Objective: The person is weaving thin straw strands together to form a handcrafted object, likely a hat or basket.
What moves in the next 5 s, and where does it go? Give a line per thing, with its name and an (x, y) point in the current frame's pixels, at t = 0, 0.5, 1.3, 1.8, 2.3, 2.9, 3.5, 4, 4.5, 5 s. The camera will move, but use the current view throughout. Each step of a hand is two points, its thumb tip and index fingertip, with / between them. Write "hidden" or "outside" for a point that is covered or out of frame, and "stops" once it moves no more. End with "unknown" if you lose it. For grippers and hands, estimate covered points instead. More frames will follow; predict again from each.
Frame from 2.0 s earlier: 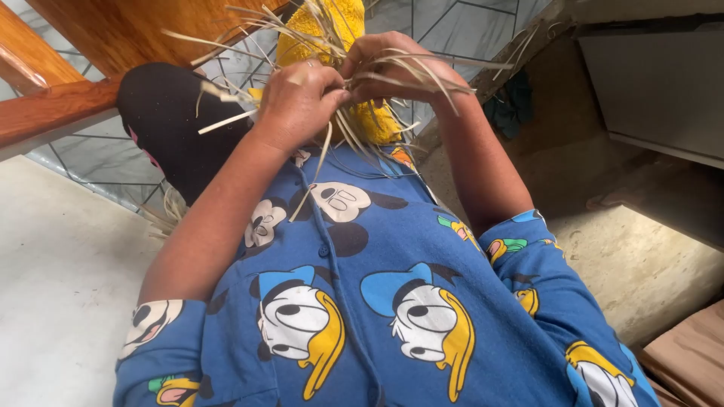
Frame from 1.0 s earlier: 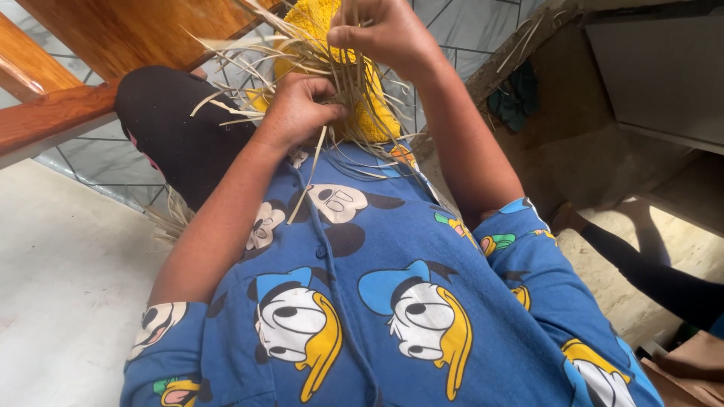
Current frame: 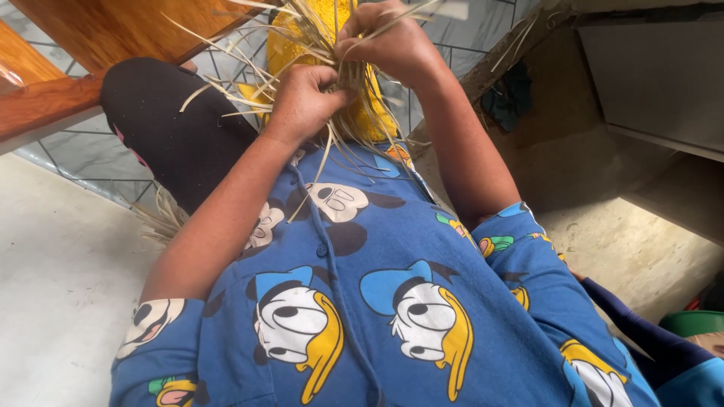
left hand: (361, 91)/(351, 97) (362, 96)/(362, 93) (354, 91)/(339, 100) (358, 91)/(358, 91) (357, 86)/(355, 90) (361, 88)/(349, 95) (362, 90)/(343, 105) (362, 93)/(334, 108) (345, 88)/(348, 92) (336, 87)/(341, 84)
right hand: (340, 49)/(340, 46) (350, 47)/(348, 43) (341, 53)/(356, 47) (346, 62)/(347, 57) (344, 70)/(350, 66) (344, 66)/(347, 65) (345, 72)/(344, 70) (344, 77)/(334, 70) (340, 78)/(339, 76) (344, 51)/(369, 23)

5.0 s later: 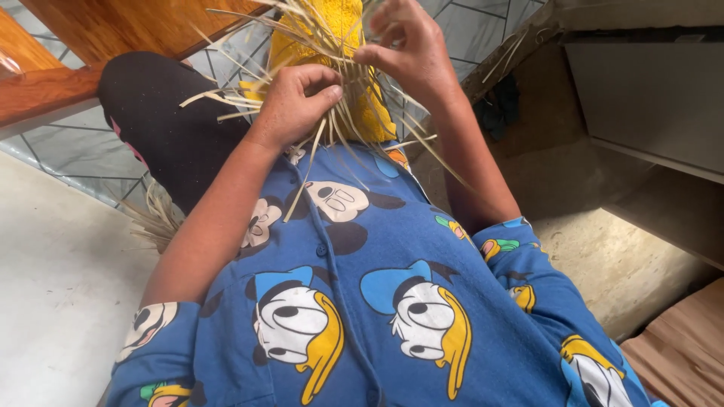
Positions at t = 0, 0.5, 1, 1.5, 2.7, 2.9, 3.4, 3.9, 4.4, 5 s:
woven straw piece with loose strands: (350, 77) (347, 79) (354, 74) (361, 75) (378, 82) (377, 82) (371, 72) stops
left hand: (340, 90)/(345, 87) (356, 99)/(355, 88) (356, 95)/(369, 81) (367, 93)/(363, 90) (377, 93)/(377, 92) (376, 90)/(380, 90) (380, 89)/(380, 84) (385, 80)/(376, 91) (384, 78)/(379, 92) (371, 87)/(374, 80)
right hand: (350, 55)/(376, 29) (360, 82)/(367, 78) (368, 60)/(376, 60) (363, 72)/(374, 67) (382, 111)/(385, 97) (377, 102)/(386, 92) (385, 80)/(376, 78) (381, 68)/(372, 69) (379, 46)/(379, 50) (385, 116)/(388, 115)

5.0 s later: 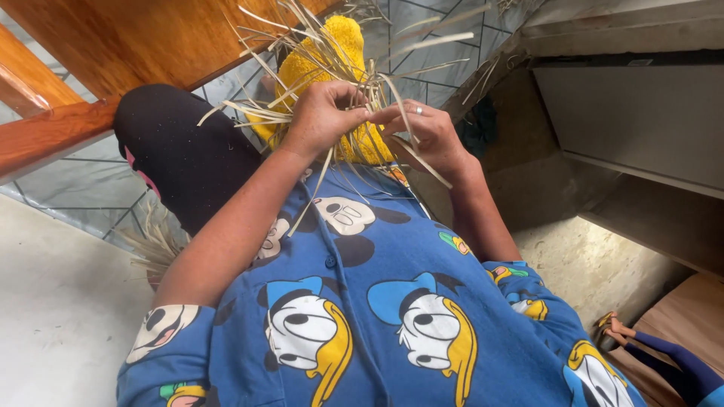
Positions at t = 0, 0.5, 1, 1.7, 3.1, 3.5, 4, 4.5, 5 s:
woven straw piece with loose strands: (366, 99) (357, 103) (356, 102) (359, 100) (359, 98) (361, 98) (354, 110) stops
left hand: (366, 113)/(368, 107) (358, 121)/(363, 107) (368, 113)/(354, 125) (357, 101)/(352, 116) (357, 107)/(356, 104) (359, 105)/(363, 107) (365, 124)/(347, 132) (350, 117)/(355, 110) (358, 122)/(362, 120)
right hand: (382, 139)/(385, 138) (364, 120)/(361, 108) (366, 87)/(368, 96) (369, 125)/(370, 126) (367, 96)/(367, 99) (365, 105)/(363, 96) (359, 78)/(360, 83) (353, 116)/(353, 114) (364, 94)/(361, 95)

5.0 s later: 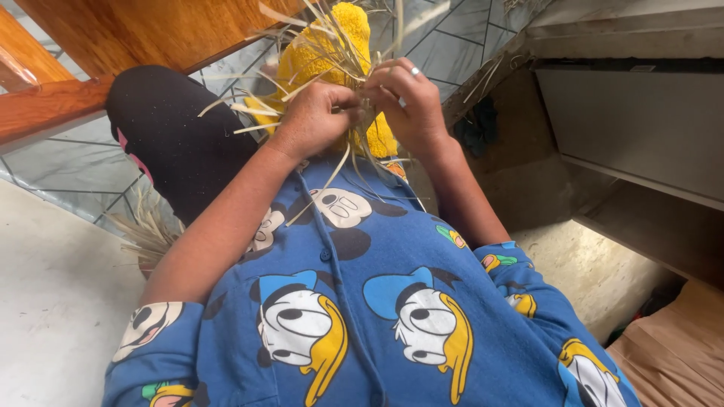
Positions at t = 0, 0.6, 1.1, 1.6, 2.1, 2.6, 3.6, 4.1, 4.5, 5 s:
woven straw piece with loose strands: (361, 97) (361, 87) (354, 91) (363, 91) (363, 92) (357, 91) (355, 85) (351, 86) stops
left hand: (364, 114)/(367, 113) (351, 95)/(357, 97) (361, 99)/(356, 107) (356, 105)/(356, 102) (353, 101)/(350, 106) (364, 114)/(363, 108) (353, 108)/(357, 110) (354, 111)/(360, 109) (360, 114)/(344, 120) (349, 118)/(355, 112)
right hand: (371, 86)/(368, 87) (366, 110)/(359, 97) (363, 80)/(355, 86) (364, 118)/(363, 116) (368, 125)/(364, 124) (355, 100)/(357, 97) (359, 105)/(355, 103) (367, 114)/(341, 110) (350, 99)/(351, 102) (361, 112)/(363, 113)

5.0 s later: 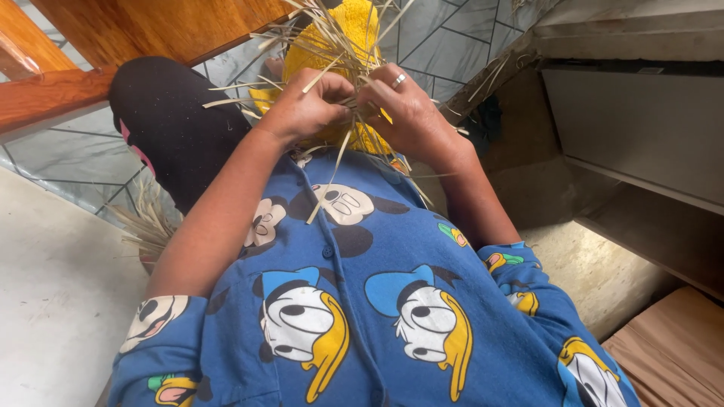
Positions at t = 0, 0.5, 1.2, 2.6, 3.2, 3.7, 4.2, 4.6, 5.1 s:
woven straw piece with loose strands: (356, 87) (352, 92) (364, 86) (373, 94) (369, 88) (368, 85) (361, 82) stops
left hand: (353, 114)/(360, 108) (364, 116)/(362, 115) (365, 113)/(363, 98) (337, 113)/(371, 91) (348, 112)/(365, 92) (361, 111)/(360, 99) (326, 99)/(348, 102) (356, 87)/(346, 84) (356, 76)/(326, 94)
right hand: (365, 108)/(367, 110) (356, 88)/(353, 89) (363, 104)/(351, 113) (394, 146)/(380, 155) (365, 139)/(355, 139) (363, 132)/(387, 120) (356, 130)/(382, 135) (359, 120)/(393, 126) (360, 119)/(393, 126)

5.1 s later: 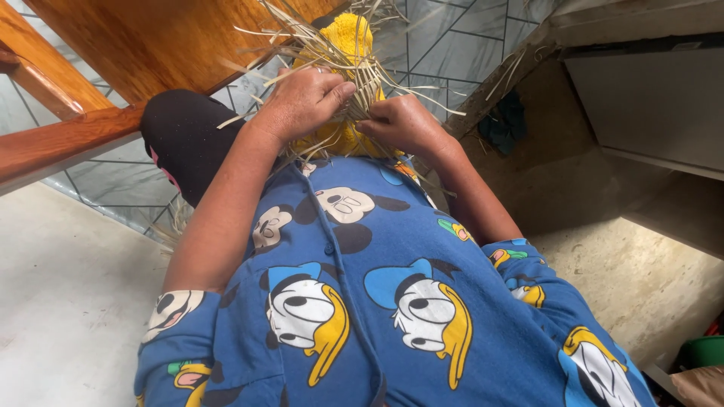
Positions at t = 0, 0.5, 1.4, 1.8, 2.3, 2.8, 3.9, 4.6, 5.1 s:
woven straw piece with loose strands: (360, 87) (360, 87) (362, 84) (350, 84) (340, 85) (335, 80) (334, 92) (340, 93) (333, 94)
left hand: (351, 86)/(326, 106) (362, 94)/(335, 107) (364, 97)/(332, 115) (363, 102)/(343, 110) (358, 99)/(352, 99) (351, 110)/(347, 107) (361, 113)/(356, 93) (370, 101)/(361, 103) (356, 123)/(349, 99)
right hand: (362, 126)/(393, 129) (362, 126)/(393, 127) (367, 122)/(394, 124) (355, 122)/(371, 127) (378, 128)/(374, 126) (351, 123)/(356, 116) (372, 96)/(368, 93) (327, 168)/(336, 168) (330, 165)/(328, 155)

